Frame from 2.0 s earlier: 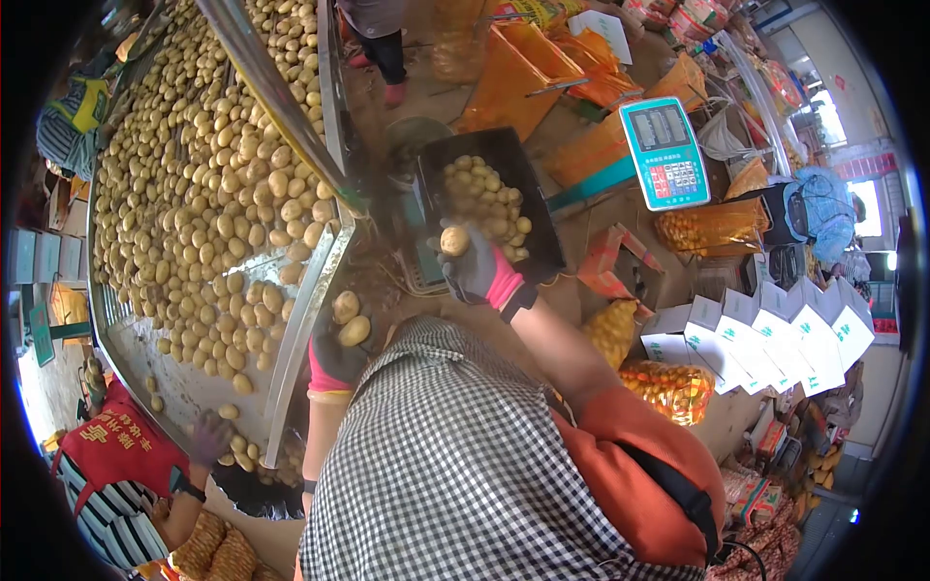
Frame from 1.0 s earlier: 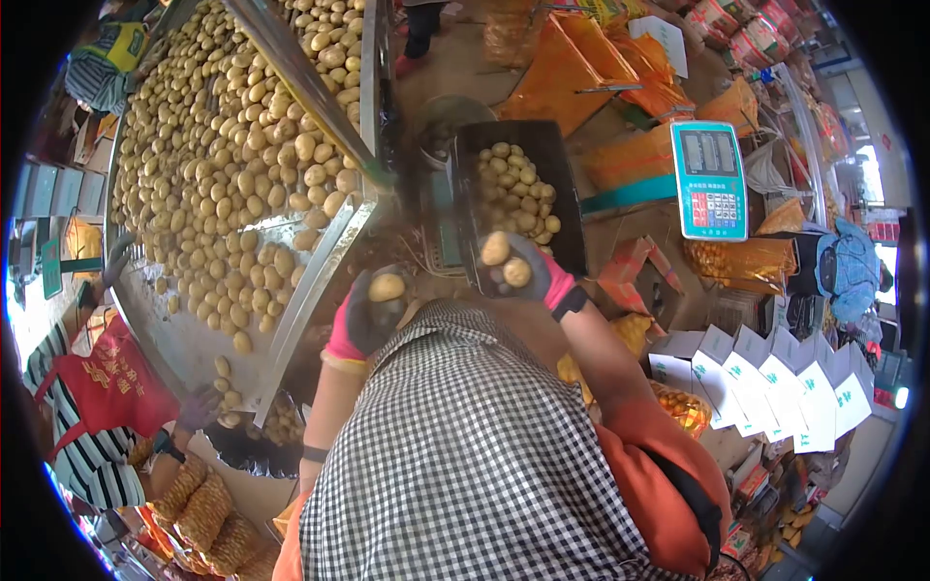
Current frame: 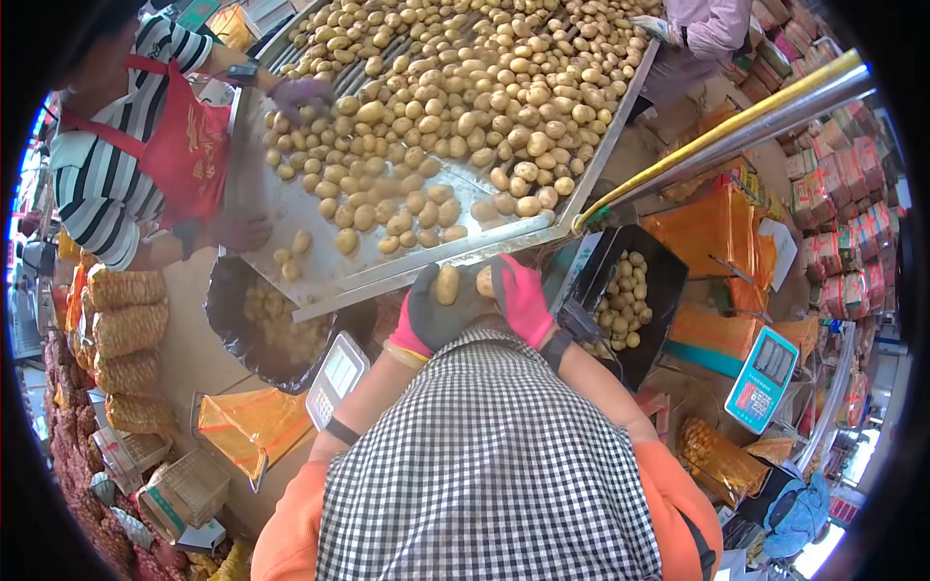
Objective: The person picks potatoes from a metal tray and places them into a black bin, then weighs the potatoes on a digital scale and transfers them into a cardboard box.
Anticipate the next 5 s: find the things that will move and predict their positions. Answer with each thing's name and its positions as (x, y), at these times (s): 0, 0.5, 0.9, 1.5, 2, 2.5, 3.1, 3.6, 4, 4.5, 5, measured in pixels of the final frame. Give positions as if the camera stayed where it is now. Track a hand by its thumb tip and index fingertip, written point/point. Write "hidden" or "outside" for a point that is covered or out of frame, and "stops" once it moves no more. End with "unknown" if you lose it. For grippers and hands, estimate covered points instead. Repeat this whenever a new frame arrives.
oblong yellow potato: (448, 285) (392, 276) (354, 294) (209, 439) (224, 416) (267, 341) (306, 273) (369, 238) (425, 229) (412, 219) (414, 221)
round yellow potato: (487, 282) (419, 279) (376, 300) (221, 430) (237, 410) (289, 335) (330, 275) (391, 250) (443, 248) (432, 237) (432, 238)
oval yellow potato: hidden hidden hidden hidden hidden hidden hidden (493, 223) (454, 217) (441, 206) (441, 207)
left hand: (454, 284)/(479, 261) (441, 290)/(440, 274) (399, 297)/(384, 276) (197, 439)/(201, 425) (210, 416)/(219, 402) (295, 329)/(280, 319) (335, 267)/(341, 258) (410, 252)/(405, 233) (461, 249)/(459, 220) (451, 236)/(462, 212) (453, 238)/(459, 216)
right hand: (490, 273)/(485, 265) (445, 221)/(444, 199) (411, 217)/(408, 205) (366, 229)/(359, 212) (367, 240)/(358, 222) (362, 133)/(364, 118) (329, 133)/(327, 133) (469, 217)/(474, 174) (476, 183)/(478, 167) (491, 178)/(493, 179) (486, 180)/(486, 173)

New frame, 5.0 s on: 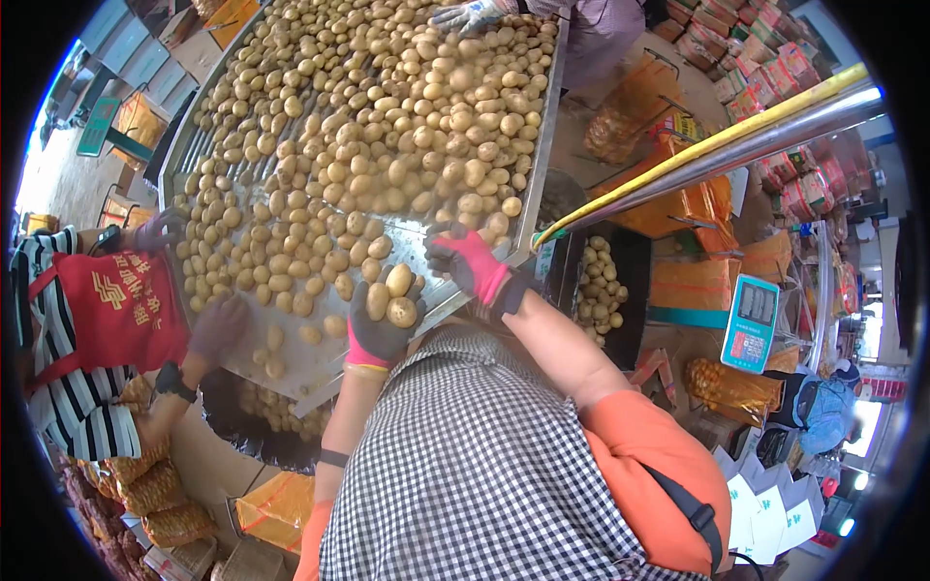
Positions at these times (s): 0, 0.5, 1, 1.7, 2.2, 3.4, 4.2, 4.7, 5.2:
oblong yellow potato: (378, 301) (378, 297) (378, 298) (395, 294) (392, 305) (423, 306) (443, 309) (426, 301) hidden
round yellow potato: (401, 312) (403, 308) (401, 309) (418, 308) (417, 314) (575, 321) hidden hidden hidden
oval yellow potato: (400, 279) (401, 276) (400, 276) (418, 275) (413, 280) (587, 301) (605, 334) (614, 326) hidden
pair of yellow potatoes: hidden hidden (466, 247) (579, 330) hidden hidden hidden hidden hidden
left hand: (421, 305)/(420, 282) (419, 300)/(420, 280) (421, 300)/(420, 282) (436, 299)/(433, 284) (430, 305)/(427, 284) (414, 286)/(437, 281) (464, 316)/(463, 299) (446, 310)/(440, 288) (450, 313)/(447, 281)
right hand: (436, 237)/(432, 227) (455, 204)/(466, 187) (472, 227)/(452, 228) (580, 311)/(572, 315) (480, 297)/(477, 266) (588, 306)/(576, 294) (619, 330)/(609, 321) (624, 316)/(610, 316) (512, 297)/(495, 295)

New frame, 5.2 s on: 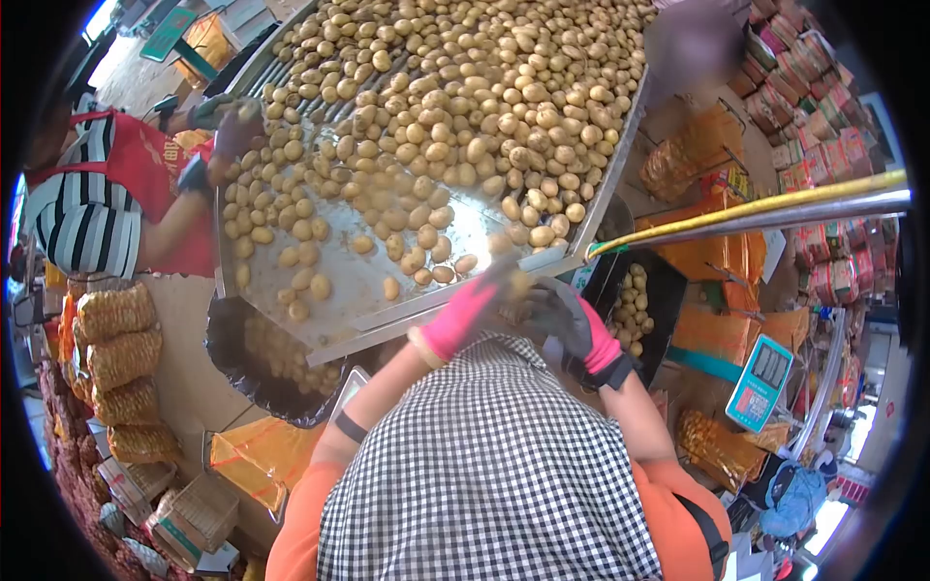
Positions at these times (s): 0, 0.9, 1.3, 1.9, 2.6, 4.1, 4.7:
handful of blemished potatoes: hidden hidden hidden (338, 276) (387, 315) (351, 391) (346, 422)
left hand: (506, 294)/(509, 263) (354, 267)/(336, 253) (337, 282)/(316, 272) (338, 275)/(344, 253) (347, 303)/(387, 278) (314, 391)/(351, 351) (322, 423)/(329, 391)
right hand: (563, 295)/(546, 289) (411, 113)/(427, 84) (357, 251)/(345, 220) (348, 142)/(342, 113) (355, 256)/(348, 238) (320, 242)/(312, 225) (269, 359)/(265, 358)

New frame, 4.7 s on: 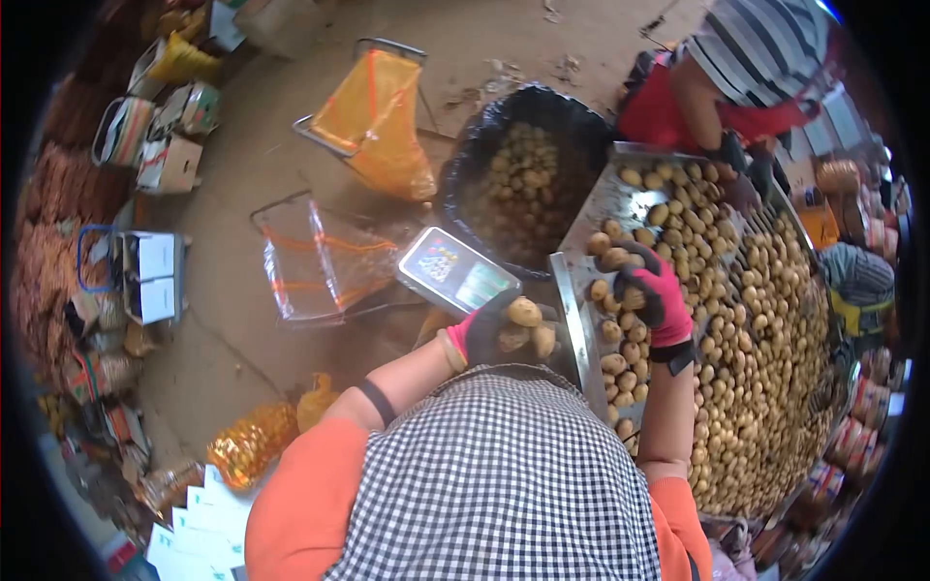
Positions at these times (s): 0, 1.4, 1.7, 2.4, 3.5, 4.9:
handful of blemished potatoes: (526, 327) (623, 343) (627, 400) (619, 397) (638, 383) (629, 380)
left hand: (526, 297)/(562, 311) (618, 378)/(643, 346) (625, 418)/(641, 402) (602, 418)/(622, 410) (644, 393)/(646, 384) (628, 398)/(649, 384)
right hand: (626, 270)/(610, 245) (630, 373)/(659, 347) (646, 415)/(657, 390) (663, 438)/(683, 445) (681, 387)/(705, 390) (614, 470)/(631, 469)

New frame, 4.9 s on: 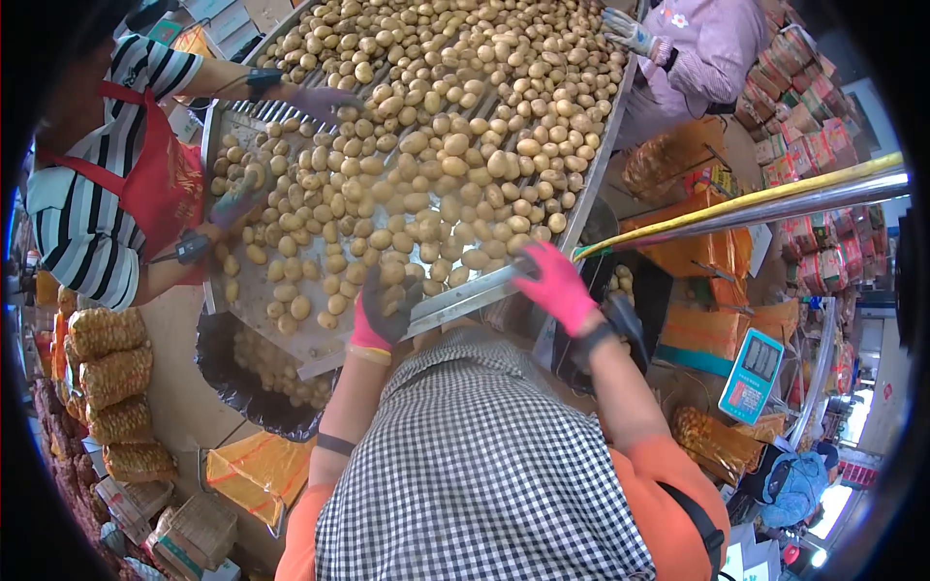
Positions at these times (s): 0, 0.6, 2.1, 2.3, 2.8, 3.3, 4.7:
handful of blemished potatoes: (392, 298) (373, 312) (377, 301) (389, 311) (451, 333) (552, 356) (602, 347)
pair of brownish potatoes: hidden hidden (421, 203) (460, 239) (627, 326) (798, 380) hidden
left hand: (415, 291)/(398, 266) (400, 317)/(373, 298) (404, 314)/(389, 290) (407, 320)/(398, 301) (448, 315)/(455, 311) (553, 330)/(562, 344) (608, 349)/(606, 341)
right hand: (516, 281)/(522, 249) (448, 157)/(449, 144) (414, 232)/(403, 188) (448, 267)/(444, 224) (640, 321)/(630, 307) (799, 388)/(802, 392) (597, 357)/(594, 331)

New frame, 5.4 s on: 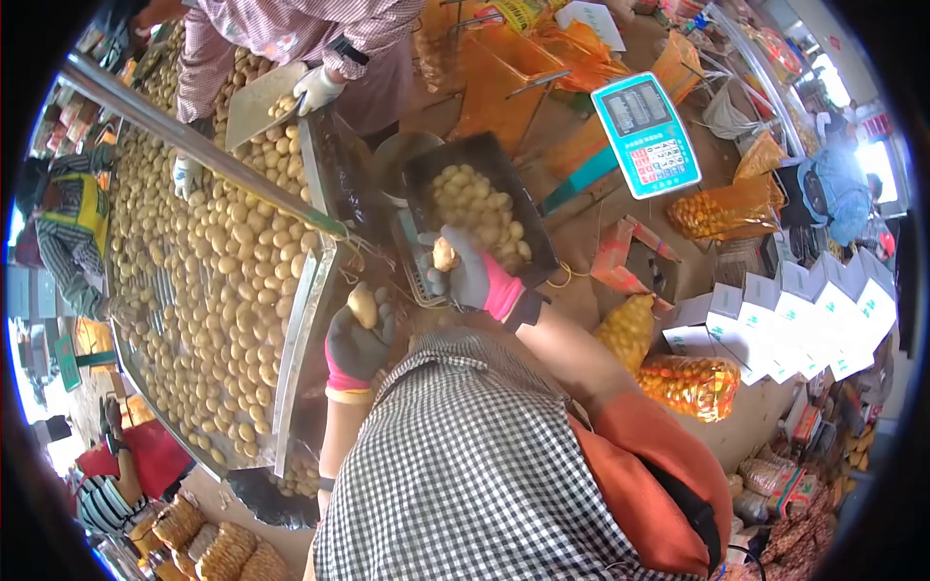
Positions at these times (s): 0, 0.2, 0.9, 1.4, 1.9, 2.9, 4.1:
handful of blemished potatoes: (363, 305) (364, 304) hidden hidden (349, 337) (282, 383) (317, 344)
left hand: (341, 309)/(363, 285) (341, 296)/(365, 278) (356, 326)/(352, 300) (382, 341)/(362, 307) (348, 330)/(334, 307) (298, 375)/(269, 359) (327, 335)/(310, 311)
right hand: (452, 224)/(425, 242) (418, 278)/(416, 278) (389, 305)/(387, 304) (361, 328)/(362, 308) (315, 301)/(328, 288) (271, 214)/(282, 184) (358, 264)/(349, 260)

